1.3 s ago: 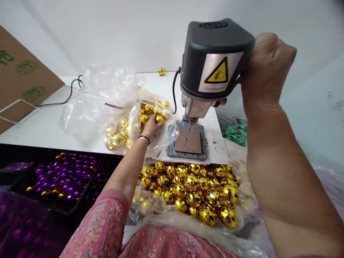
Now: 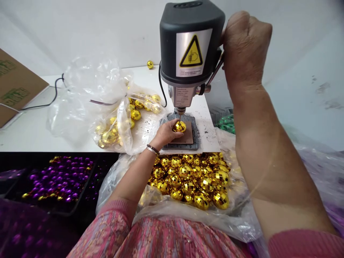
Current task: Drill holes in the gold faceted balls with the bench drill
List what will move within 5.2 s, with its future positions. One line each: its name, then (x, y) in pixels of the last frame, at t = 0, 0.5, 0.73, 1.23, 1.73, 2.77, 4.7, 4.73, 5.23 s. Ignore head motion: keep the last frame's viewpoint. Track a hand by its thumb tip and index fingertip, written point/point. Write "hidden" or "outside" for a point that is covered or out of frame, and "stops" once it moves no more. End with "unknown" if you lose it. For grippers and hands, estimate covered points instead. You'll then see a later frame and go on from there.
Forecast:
drill feed lever with red knob: (217, 70) (214, 97) (213, 103) (219, 85) (220, 65) (217, 67) (213, 103) (213, 102) (219, 71)
gold faceted ball: (177, 127) (180, 127) (181, 127) (181, 127) (178, 167) hidden hidden hidden hidden
gold faceted ball: hidden hidden hidden hidden hidden (173, 126) (181, 127) (181, 127) (179, 130)
right hand: (242, 15)/(222, 42) (227, 95)/(213, 80) (224, 107)/(213, 88) (239, 65)/(217, 64) (243, 19)/(226, 47) (240, 15)/(223, 41) (224, 109)/(212, 94) (223, 110)/(211, 95) (244, 32)/(217, 47)

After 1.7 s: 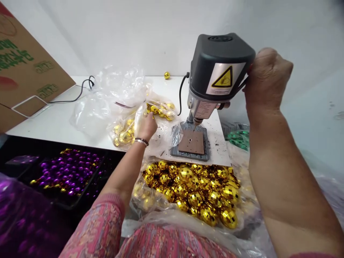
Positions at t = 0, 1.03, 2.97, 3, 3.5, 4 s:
drill feed lever with red knob: (242, 85) (239, 86) (233, 118) (233, 117) (240, 90) (243, 86)
gold faceted ball: hidden (186, 134) (193, 136) (193, 136) (191, 138) hidden
left hand: (155, 120)/(155, 115) (188, 140)/(186, 126) unknown
right hand: (268, 51)/(250, 71) (265, 47)/(249, 66) (244, 125)/(232, 110) (243, 126)/(232, 111) (268, 61)/(241, 70) (274, 50)/(245, 69)

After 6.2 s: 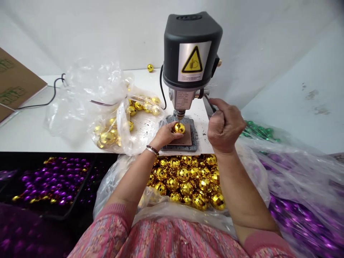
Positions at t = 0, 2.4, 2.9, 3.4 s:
drill feed lever with red knob: (212, 106) (215, 74) (216, 78) (217, 83)
left hand: (182, 134)/(180, 123) (176, 127)/(174, 125) (180, 131)/(176, 123) (181, 134)/(178, 121)
right hand: (218, 111)/(206, 99) (230, 32)/(227, 50) unknown

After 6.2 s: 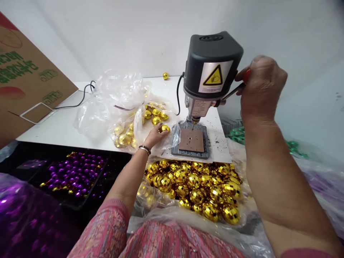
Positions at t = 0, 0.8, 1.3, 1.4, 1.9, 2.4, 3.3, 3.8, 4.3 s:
drill feed lever with red knob: (234, 91) (234, 92) (235, 92) (235, 92) (236, 93) (234, 100) (229, 110) (232, 101) (234, 93)
gold faceted ball: (164, 130) (181, 137) (183, 133) (184, 133) (189, 132) (191, 134) (192, 135) (202, 187) hidden
left hand: (167, 131)/(163, 123) (184, 144)/(180, 129) (187, 135)/(184, 129) (188, 134)/(184, 129) (193, 137)/(188, 127) (194, 141)/(190, 126) (194, 142)/(192, 129) (174, 140)/(175, 132) (157, 127)/(155, 128)
right hand: (262, 58)/(240, 80) (261, 57)/(244, 79) (263, 57)/(248, 75) (263, 57)/(247, 75) (263, 56)/(247, 77) (249, 83)/(248, 99) (244, 111)/(229, 115) unknown

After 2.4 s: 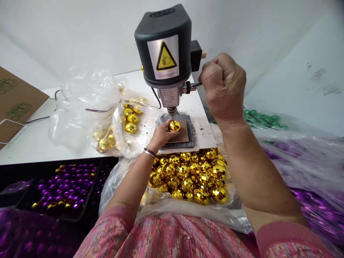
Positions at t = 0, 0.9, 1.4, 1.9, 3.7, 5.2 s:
drill feed lever with red knob: (197, 85) (196, 95) (198, 86) (199, 77) hidden (196, 79)
gold faceted ball: (174, 127) (175, 127) (189, 177) hidden hidden hidden
gold faceted ball: (131, 128) (131, 128) (131, 128) (137, 130) hidden hidden
left hand: (178, 133)/(172, 119) (178, 133)/(175, 121) (156, 136)/(157, 128) (140, 126)/(139, 127) unknown
right hand: (207, 64)/(210, 81) (209, 94)/(198, 102) unknown

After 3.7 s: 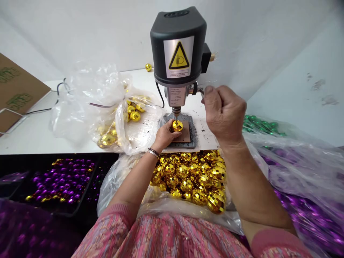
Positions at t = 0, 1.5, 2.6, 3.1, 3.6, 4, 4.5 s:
drill feed lever with red knob: hidden (205, 79) (207, 81) (207, 81) (203, 89) (203, 97) (202, 96)
gold faceted ball: hidden (133, 111) hidden (177, 126) stops

